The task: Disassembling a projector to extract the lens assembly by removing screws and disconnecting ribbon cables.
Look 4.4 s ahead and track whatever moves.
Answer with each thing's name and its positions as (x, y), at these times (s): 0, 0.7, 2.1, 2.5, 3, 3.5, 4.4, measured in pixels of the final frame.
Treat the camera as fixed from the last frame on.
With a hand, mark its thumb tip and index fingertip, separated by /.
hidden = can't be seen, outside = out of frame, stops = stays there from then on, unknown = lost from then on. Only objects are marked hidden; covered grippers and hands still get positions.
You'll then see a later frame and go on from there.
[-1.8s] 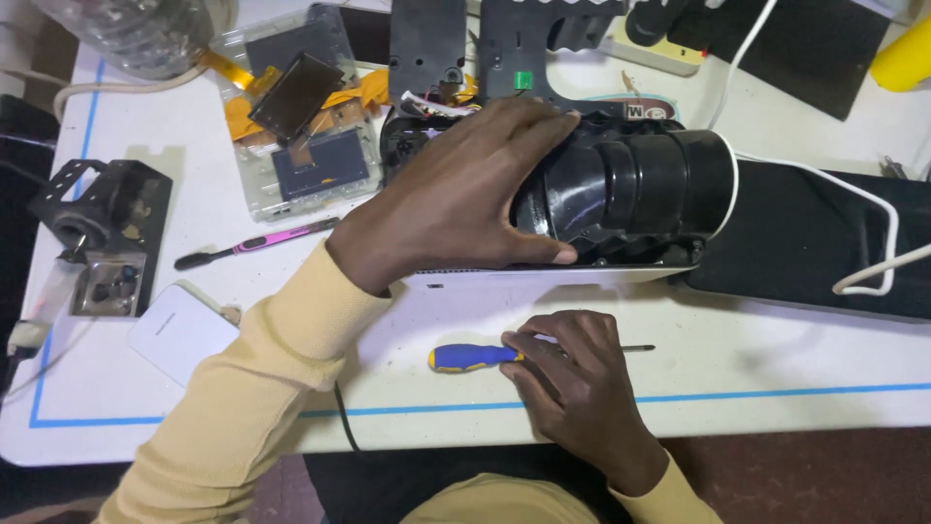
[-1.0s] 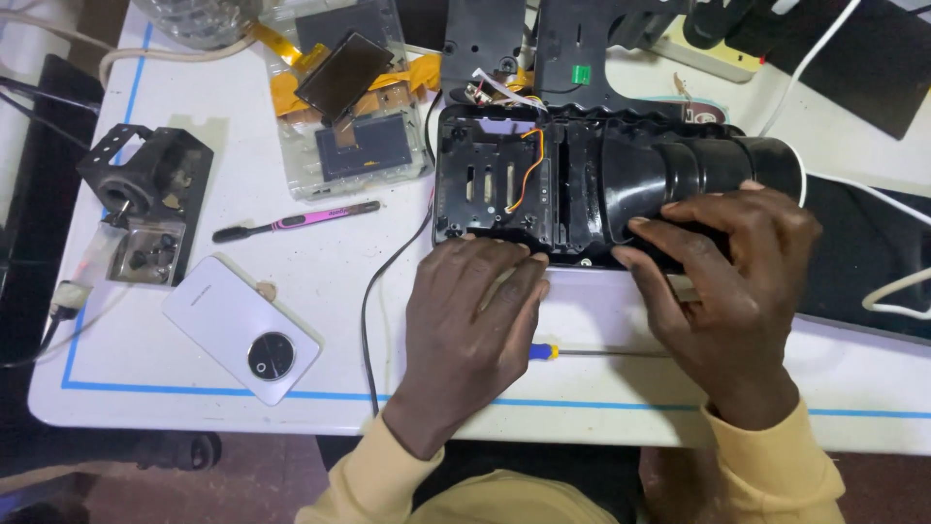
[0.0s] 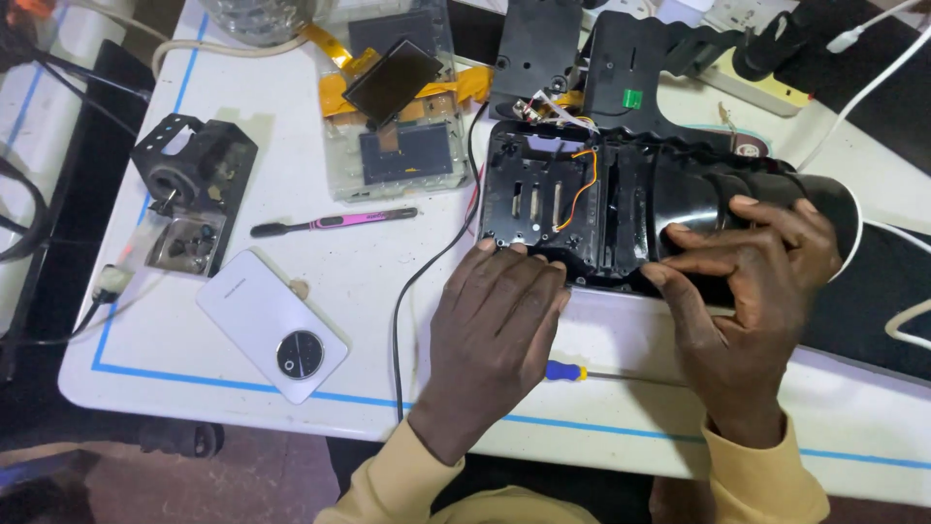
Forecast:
left hand: (562, 290)/(562, 272) (512, 243)/(498, 213) (523, 258)/(489, 204) (514, 273)/(486, 201) (519, 277)/(485, 187) (520, 276)/(487, 184) (523, 261)/(484, 181)
right hand: (655, 259)/(674, 267) (656, 255)/(677, 266) (601, 271)/(644, 265) (602, 269)/(642, 265) (612, 274)/(644, 262) (616, 275)/(648, 263) (815, 283)/(871, 252)

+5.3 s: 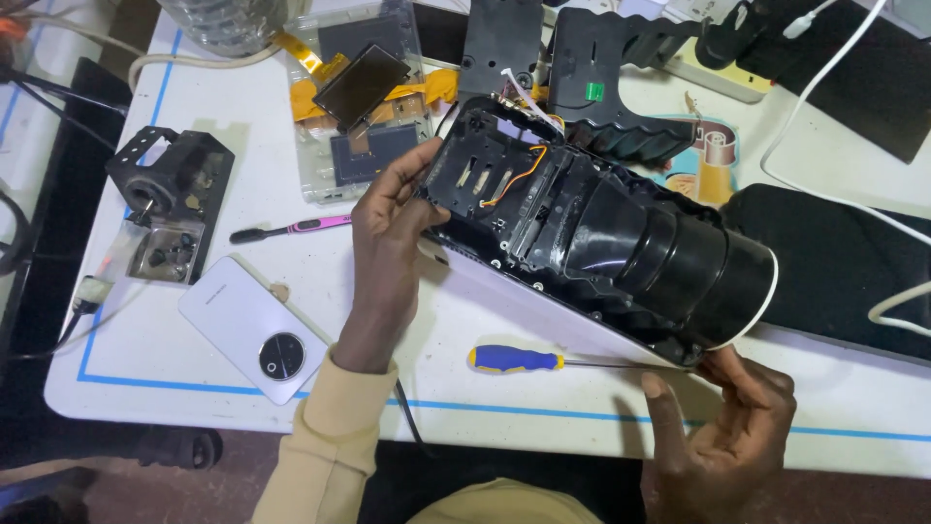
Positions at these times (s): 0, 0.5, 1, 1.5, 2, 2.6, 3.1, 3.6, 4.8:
blue and yellow screwdriver: (566, 361) (566, 361) (566, 361) (565, 376) (609, 407) outside (858, 298) (849, 305) (813, 335)
left hand: (437, 212)/(436, 143) (454, 169)/(461, 95) (492, 213)/(503, 172) (536, 396)/(576, 355) (636, 457)/(632, 368) (713, 402)/(747, 355) (721, 383)/(736, 358) (722, 400)/(726, 380) (727, 404)/(700, 383)
right hand: (650, 377)/(726, 352) (618, 403)/(681, 390) (591, 399)/(607, 377) (695, 361)/(783, 297) (624, 441)/(632, 387) outside/(893, 276) (870, 285)/(875, 262) outside outside/(906, 277)

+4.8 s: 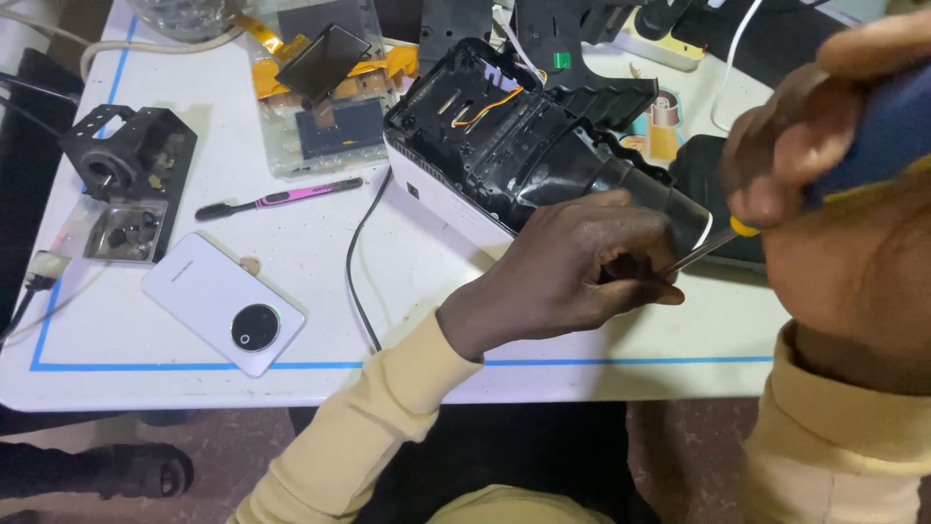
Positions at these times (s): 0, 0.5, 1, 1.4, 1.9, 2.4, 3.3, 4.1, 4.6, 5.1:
blue and yellow screwdriver: (749, 221) (770, 240) (797, 220) (745, 224) (804, 211) (866, 197) (923, 138) (918, 146) (850, 165) (823, 211)
left hand: (684, 299)/(659, 284) (677, 295)/(668, 276) (665, 286)/(686, 268) (683, 286)/(648, 272) (634, 302)/(628, 290) (644, 292)/(640, 295) (642, 298)/(639, 282) (649, 272)/(652, 285) (641, 273)/(635, 305) (661, 281)/(655, 272)
right hand: (896, 149)/(814, 143) (883, 187)/(866, 214) (906, 159)/(862, 146) (660, 246)/(698, 236) (718, 238)/(710, 191) (763, 236)/(739, 177) (821, 142)/(824, 143) (814, 151)/(820, 141) (807, 155)/(802, 145) (879, 187)/(826, 202)

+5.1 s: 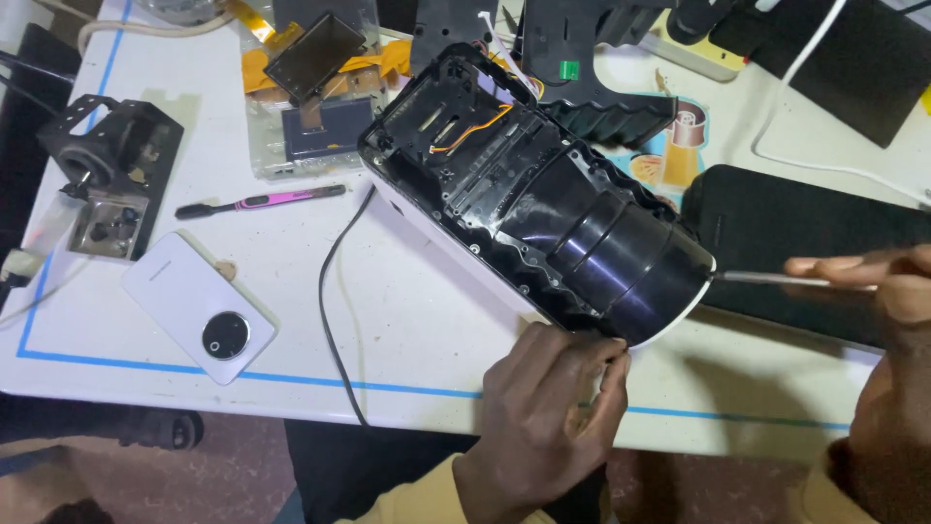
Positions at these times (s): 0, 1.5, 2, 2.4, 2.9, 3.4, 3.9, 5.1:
opened white projector with black lens barrel: (534, 201) (525, 197) (530, 199) (526, 200) (530, 193) (531, 194) (522, 199) (603, 171)
blue and yellow screwdriver: (836, 284) (853, 331) (797, 317) (823, 303) (866, 306) (868, 314) (883, 319) outside
left hand: (624, 354)/(615, 346) (628, 341)/(620, 330) (631, 337)/(618, 332) (629, 338)/(617, 330) (620, 322)/(613, 340) (630, 315)/(611, 337) (628, 308)/(615, 320) (696, 209)/(723, 167)
right hand: (900, 279)/(837, 281) (730, 350)/(702, 301) (677, 332)/(687, 310) (685, 314)/(695, 279) (762, 290)/(765, 251) (803, 302)/(822, 258) (851, 311)/(870, 257) (855, 154)/(850, 144)

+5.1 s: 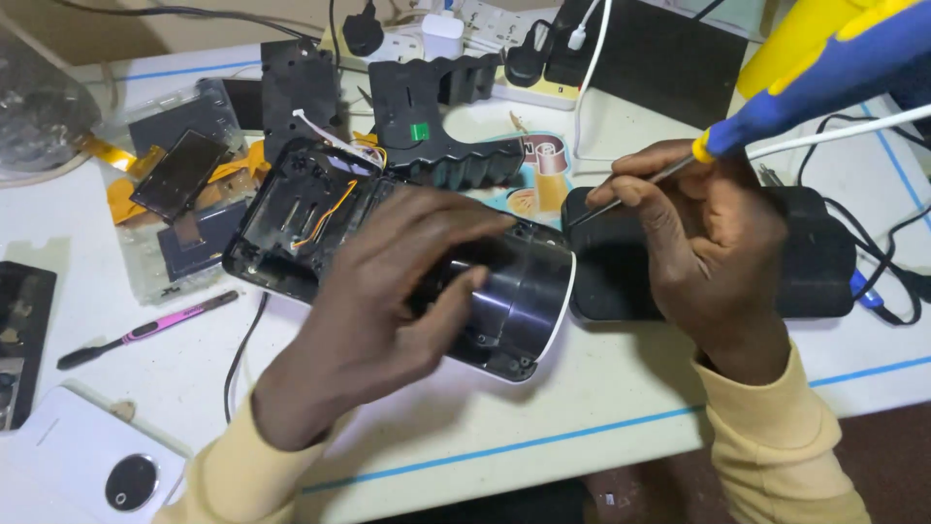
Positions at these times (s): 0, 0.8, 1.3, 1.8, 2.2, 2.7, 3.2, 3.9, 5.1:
opened white projector with black lens barrel: (400, 255) (406, 210) (400, 212) (398, 242) (383, 252) (386, 258) (395, 256) (394, 256) (403, 255)
blue and yellow screwdriver: (704, 148) (699, 117) (682, 118) (626, 126) (625, 129) (618, 111) (609, 107) (619, 112) (647, 127)
left hand: (488, 271)/(510, 224) (592, 348)/(524, 142) (586, 340)/(524, 150) (584, 218)/(579, 200) (589, 208)/(532, 224) (572, 215)/(570, 207) (582, 215)/(553, 197) (524, 220)/(544, 222) (552, 229)/(560, 221)
right hand: (627, 182)/(625, 172) (631, 156)/(626, 154) (621, 162)/(623, 157) (566, 167)/(578, 140) (652, 46)/(644, 65) (731, 28)/(649, 60) (656, 42)/(647, 33) (580, 163)/(579, 147) (579, 200)/(568, 123)

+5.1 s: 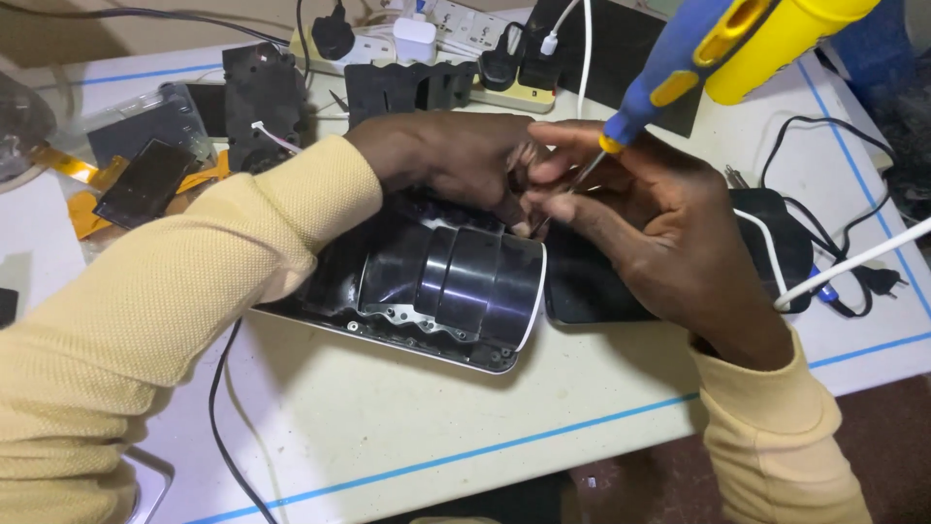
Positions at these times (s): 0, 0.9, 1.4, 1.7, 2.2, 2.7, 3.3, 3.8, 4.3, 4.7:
opened white projector with black lens barrel: (381, 262) (372, 278) (370, 279) (347, 274) (233, 352) (305, 348) (267, 341) (288, 295) (278, 299) (278, 299)
blue and yellow screwdriver: (611, 143) (737, 193) (744, 220) (710, 223) (518, 271) (495, 260) (467, 247) (467, 247) (497, 224) (531, 272)
left hand: (527, 233)/(535, 225) (520, 231)/(533, 260) (546, 225)/(521, 223) (503, 300)/(500, 253) (360, 311)/(399, 258) (296, 427)/(254, 355) (326, 386)/(275, 342) (336, 364)/(282, 327) (177, 262)/(196, 249) (89, 101)/(178, 112)
right hand: (548, 212)/(537, 137) (611, 178)/(627, 191) (625, 187)/(652, 192) (619, 206)/(633, 206) (527, 302)/(533, 252) (515, 333)/(517, 316) (447, 390)/(483, 263) (467, 382)/(494, 255) (508, 261)/(511, 230) (538, 258)/(546, 212)

